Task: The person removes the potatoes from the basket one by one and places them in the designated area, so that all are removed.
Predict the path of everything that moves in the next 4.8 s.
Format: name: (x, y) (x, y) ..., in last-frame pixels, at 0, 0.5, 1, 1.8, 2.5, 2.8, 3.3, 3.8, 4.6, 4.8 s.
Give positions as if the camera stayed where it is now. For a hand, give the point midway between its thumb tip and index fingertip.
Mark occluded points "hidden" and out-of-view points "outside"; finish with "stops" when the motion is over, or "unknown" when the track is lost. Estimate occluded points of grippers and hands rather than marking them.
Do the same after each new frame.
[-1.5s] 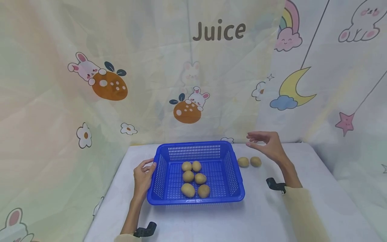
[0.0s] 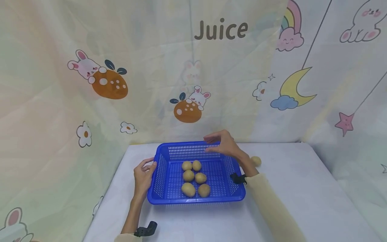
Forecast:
small yellow potato: (197, 165) (197, 165) (197, 165) (197, 165) (196, 165) (197, 165) (197, 164) (198, 159) (201, 157) (202, 156)
right hand: (205, 145) (201, 152) (198, 159) (198, 163) (196, 166) (196, 168) (196, 166) (198, 162) (200, 160) (201, 159)

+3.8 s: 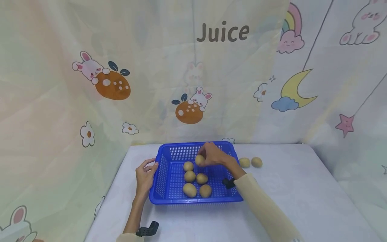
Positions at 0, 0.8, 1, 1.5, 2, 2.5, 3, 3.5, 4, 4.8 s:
small yellow potato: (200, 159) (202, 157) (203, 157) (207, 155) (216, 151) (229, 148) (242, 148) (251, 155) (253, 160) (250, 168)
right hand: (199, 163) (202, 161) (203, 159) (206, 157) (215, 153) (228, 149) (243, 148) (252, 154) (255, 159) (251, 168)

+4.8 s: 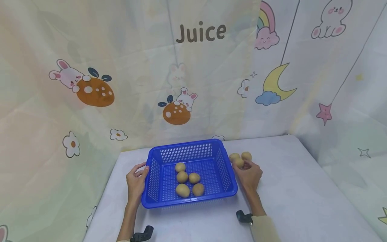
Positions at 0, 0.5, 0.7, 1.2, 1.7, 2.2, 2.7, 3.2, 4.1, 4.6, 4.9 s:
right hand: (240, 163) (239, 166) (239, 167) (239, 168) (239, 168) (239, 168) (241, 168) (249, 157) (214, 139) (195, 150) (193, 157)

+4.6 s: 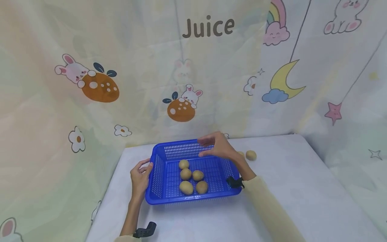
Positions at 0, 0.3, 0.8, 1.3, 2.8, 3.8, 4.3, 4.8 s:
oval yellow potato: (198, 175) (198, 175) (198, 175) (197, 175) (196, 174) (207, 160) (221, 155) (235, 152)
right hand: (199, 148) (197, 155) (199, 166) (199, 173) (197, 176) (207, 163) (222, 157) (236, 153)

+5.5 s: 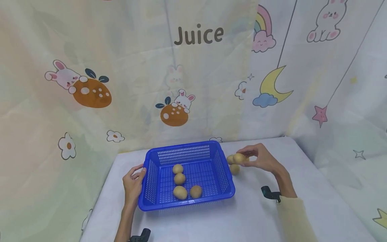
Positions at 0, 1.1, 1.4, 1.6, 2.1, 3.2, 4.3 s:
oval yellow potato: (239, 159) (247, 165) (247, 167) stops
right hand: (240, 160) (249, 167) stops

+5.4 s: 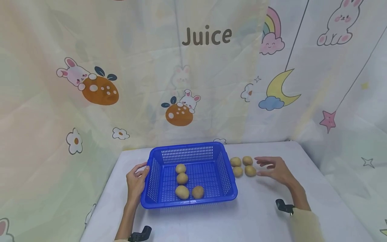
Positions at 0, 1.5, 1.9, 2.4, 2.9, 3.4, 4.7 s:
right hand: (258, 167) (205, 160) (199, 169) (197, 178) (197, 186) (197, 192) (196, 193)

